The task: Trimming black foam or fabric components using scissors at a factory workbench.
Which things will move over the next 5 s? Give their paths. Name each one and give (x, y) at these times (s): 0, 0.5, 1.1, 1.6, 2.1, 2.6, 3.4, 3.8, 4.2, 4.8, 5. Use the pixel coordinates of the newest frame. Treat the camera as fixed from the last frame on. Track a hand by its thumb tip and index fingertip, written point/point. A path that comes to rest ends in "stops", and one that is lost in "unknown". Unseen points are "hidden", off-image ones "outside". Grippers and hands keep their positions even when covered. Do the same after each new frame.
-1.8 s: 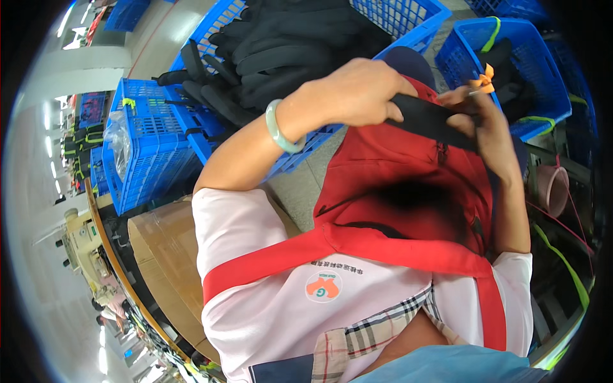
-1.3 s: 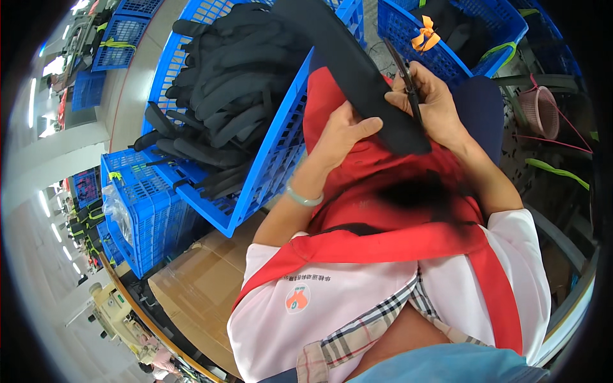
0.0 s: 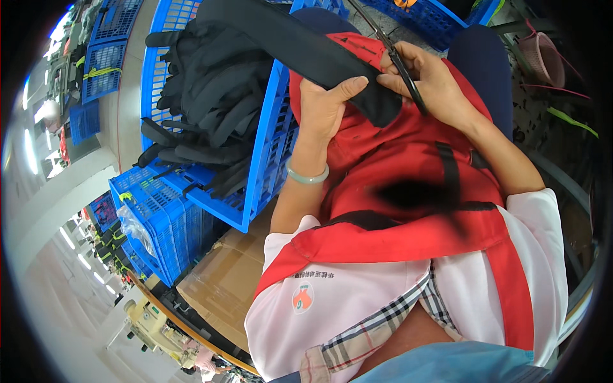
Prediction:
black-handled scissors: (391, 53) (405, 90) (397, 87) (395, 87) (400, 90) (388, 86) (385, 85) (380, 81) (388, 73) (378, 69) (380, 75)
black padded fabric strap: (305, 52) (295, 57) (294, 55) (293, 57) (292, 57) (292, 57) (292, 54) (289, 52) (291, 54) (278, 48) (284, 48)
left hand: (364, 79)/(350, 63) (349, 78)/(333, 57) (348, 78)/(335, 59) (348, 78)/(335, 59) (345, 76)/(333, 62) (350, 83)/(339, 65) (340, 76)/(330, 59) (343, 80)/(333, 62) (345, 78)/(336, 61) (321, 61)/(312, 46) (324, 63)/(314, 48)
right hand: (381, 82)/(384, 72) (413, 139)/(415, 95) (402, 128)/(415, 104) (400, 128)/(402, 95) (402, 124)/(415, 108) (389, 117)/(403, 97) (385, 120)/(394, 97) (381, 120)/(392, 92) (388, 103)/(395, 94) (383, 113)/(390, 80) (385, 119)/(394, 84)

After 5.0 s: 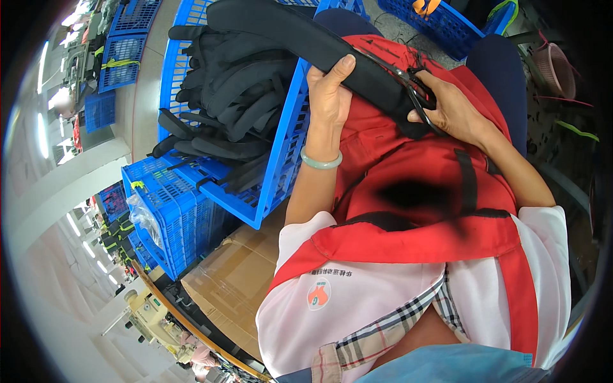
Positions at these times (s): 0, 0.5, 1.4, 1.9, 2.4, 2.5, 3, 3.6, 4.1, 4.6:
black-handled scissors: (403, 77) (405, 79) (402, 80) (402, 76) (399, 77) (397, 76) (398, 78) (394, 74) stops
black padded fabric strap: (313, 44) (314, 43) (317, 50) (319, 53) (320, 52) (320, 52) (321, 54) (318, 52) (318, 54) (308, 50)
right hand: (407, 119)/(416, 86) (408, 117)/(420, 86) (406, 115)/(417, 86) (404, 109)/(415, 87) (398, 110)/(410, 86) (397, 110)/(410, 86) (400, 116)/(407, 84) (393, 104)/(403, 83) (389, 104)/(400, 79) (390, 106)/(399, 77)

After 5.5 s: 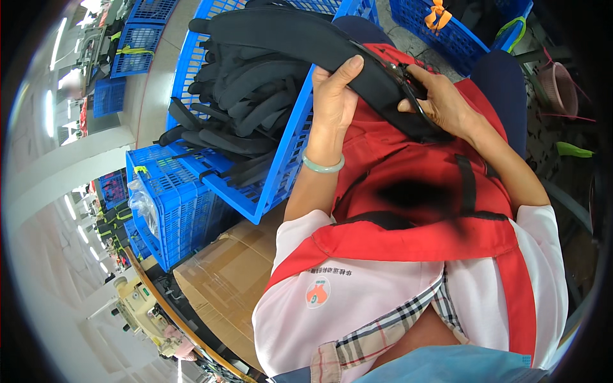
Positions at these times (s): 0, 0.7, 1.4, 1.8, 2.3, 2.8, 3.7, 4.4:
black-handled scissors: (400, 76) (400, 64) (412, 55) (416, 49) (417, 41) (428, 34) (428, 45) (424, 42)
black padded fabric strap: (328, 48) (323, 37) (335, 18) (336, 11) (341, 5) outside (340, 5) (332, 12)
left hand: (357, 61)/(350, 48) (358, 48)/(348, 37) (371, 32)/(364, 22) (361, 24)/(353, 11) (373, 18)/(364, 7) (375, 1)/outside (367, 18)/(358, 3) (368, 23)/(354, 5)
right hand: (396, 107)/(407, 83) (393, 99)/(403, 69) (405, 88)/(414, 70) (412, 82)/(422, 66) (420, 84)/(432, 58) (425, 74)/(434, 49) (424, 85)/(433, 64) (419, 79)/(439, 61)

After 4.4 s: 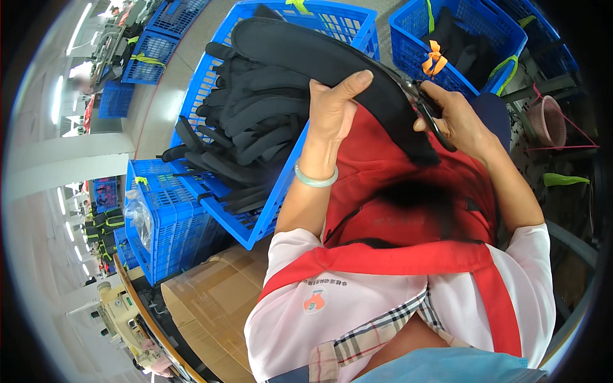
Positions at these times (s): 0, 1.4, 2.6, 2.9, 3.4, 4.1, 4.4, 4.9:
black-handled scissors: (415, 93) (416, 96) (501, 38) (434, 91) (427, 101) (501, 71) (516, 96) (491, 96)
black padded fabric strap: (340, 65) (351, 74) (380, 31) (376, 161) (383, 158) (422, 110) (405, 96) (376, 88)
left hand: (369, 78)/(359, 60) (374, 86)/(366, 70) (387, 68)/(376, 37) (394, 143)/(385, 110) (411, 120)/(412, 108) (411, 147)/(422, 143) (392, 110)/(387, 92) (376, 91)/(370, 75)
right hand: (408, 126)/(427, 109) (409, 132)/(427, 107) (466, 60)/(463, 54) (412, 114)/(421, 110) (411, 124)/(410, 116) (479, 78)/(477, 75) (500, 89)/(494, 82) (470, 106)/(468, 102)

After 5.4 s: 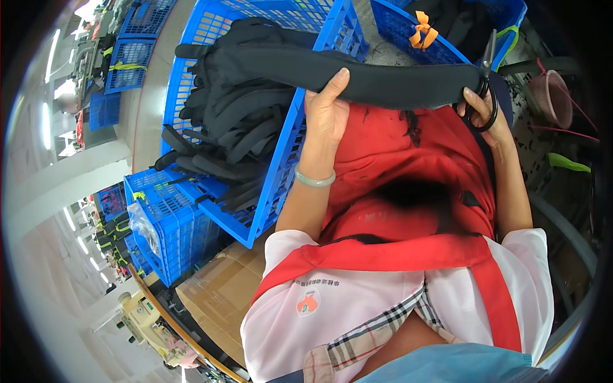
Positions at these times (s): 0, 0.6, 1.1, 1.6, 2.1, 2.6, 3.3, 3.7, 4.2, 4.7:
black-handled scissors: (485, 75) (415, 108) (405, 112) (404, 111) (396, 113) (393, 110) (445, 67) (511, 27) (476, 42) (478, 32)
black padded fabric strap: (350, 82) (357, 102) (358, 108) (368, 119) (364, 124) (365, 119) (405, 37) (464, 17) (445, 10) (445, 10)
left hand: (339, 73)/(332, 59) (357, 103)/(350, 79) (366, 112)/(351, 89) (351, 106)/(344, 86) (345, 107)/(337, 88) (350, 107)/(340, 88) (377, 26)/(384, 23) (452, 107)/(458, 98) (444, 117)/(452, 108) (442, 121)/(448, 113)
right hand: (468, 88)/(464, 84) (423, 148)/(428, 112) (408, 139)/(415, 113) (412, 138)/(411, 121) (405, 140)/(407, 117) (395, 128)/(396, 122) (425, 51)/(420, 56) (492, 8)/(493, 13) (472, 45)/(476, 50) (460, 35)/(464, 36)

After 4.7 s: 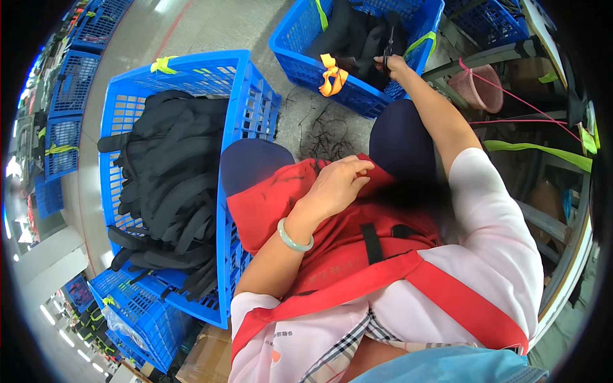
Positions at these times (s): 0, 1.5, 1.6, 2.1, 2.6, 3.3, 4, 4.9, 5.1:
black-handled scissors: (389, 50) (347, 79) (326, 85) (280, 163) (312, 184) (308, 206) (331, 221) (329, 223) (327, 227)
black padded fabric strap: hidden (154, 221) (138, 236) (153, 244) (206, 182) (205, 221) (212, 231) (222, 227) (222, 228)
left hand: (365, 180)/(369, 168) (142, 241)/(136, 236) (125, 270)/(117, 266) (128, 318)/(111, 322) (274, 263)/(235, 256) (270, 231)/(254, 209) (272, 237)/(258, 228) (277, 236)/(264, 223) (278, 236)/(266, 226)
right hand: (370, 59)/(374, 59) (347, 96)/(346, 86) (324, 105)/(321, 91) (275, 192)/(282, 170) (297, 217)/(308, 200) (295, 235)/(299, 217) (345, 263)/(345, 217) (342, 264)/(339, 223) (343, 269)/(346, 232)

